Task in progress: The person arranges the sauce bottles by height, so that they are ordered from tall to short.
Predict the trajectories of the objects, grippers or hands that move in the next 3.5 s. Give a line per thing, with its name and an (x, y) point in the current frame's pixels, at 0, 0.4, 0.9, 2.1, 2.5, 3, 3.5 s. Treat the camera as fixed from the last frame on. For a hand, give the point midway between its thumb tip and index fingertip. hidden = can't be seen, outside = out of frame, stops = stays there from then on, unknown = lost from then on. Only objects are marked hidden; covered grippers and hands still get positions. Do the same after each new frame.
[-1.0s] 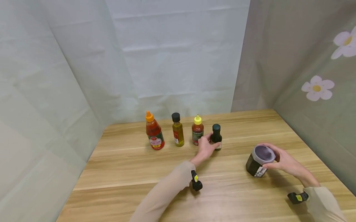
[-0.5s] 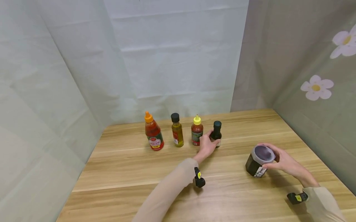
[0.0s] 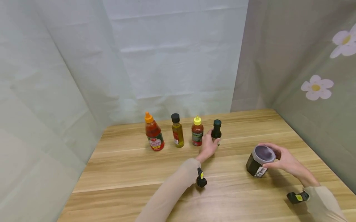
dark jar with translucent gray lid: (260, 162) (260, 150) (249, 136) (235, 132) stops
right hand: (256, 155) (256, 144) (243, 130) (228, 124) stops

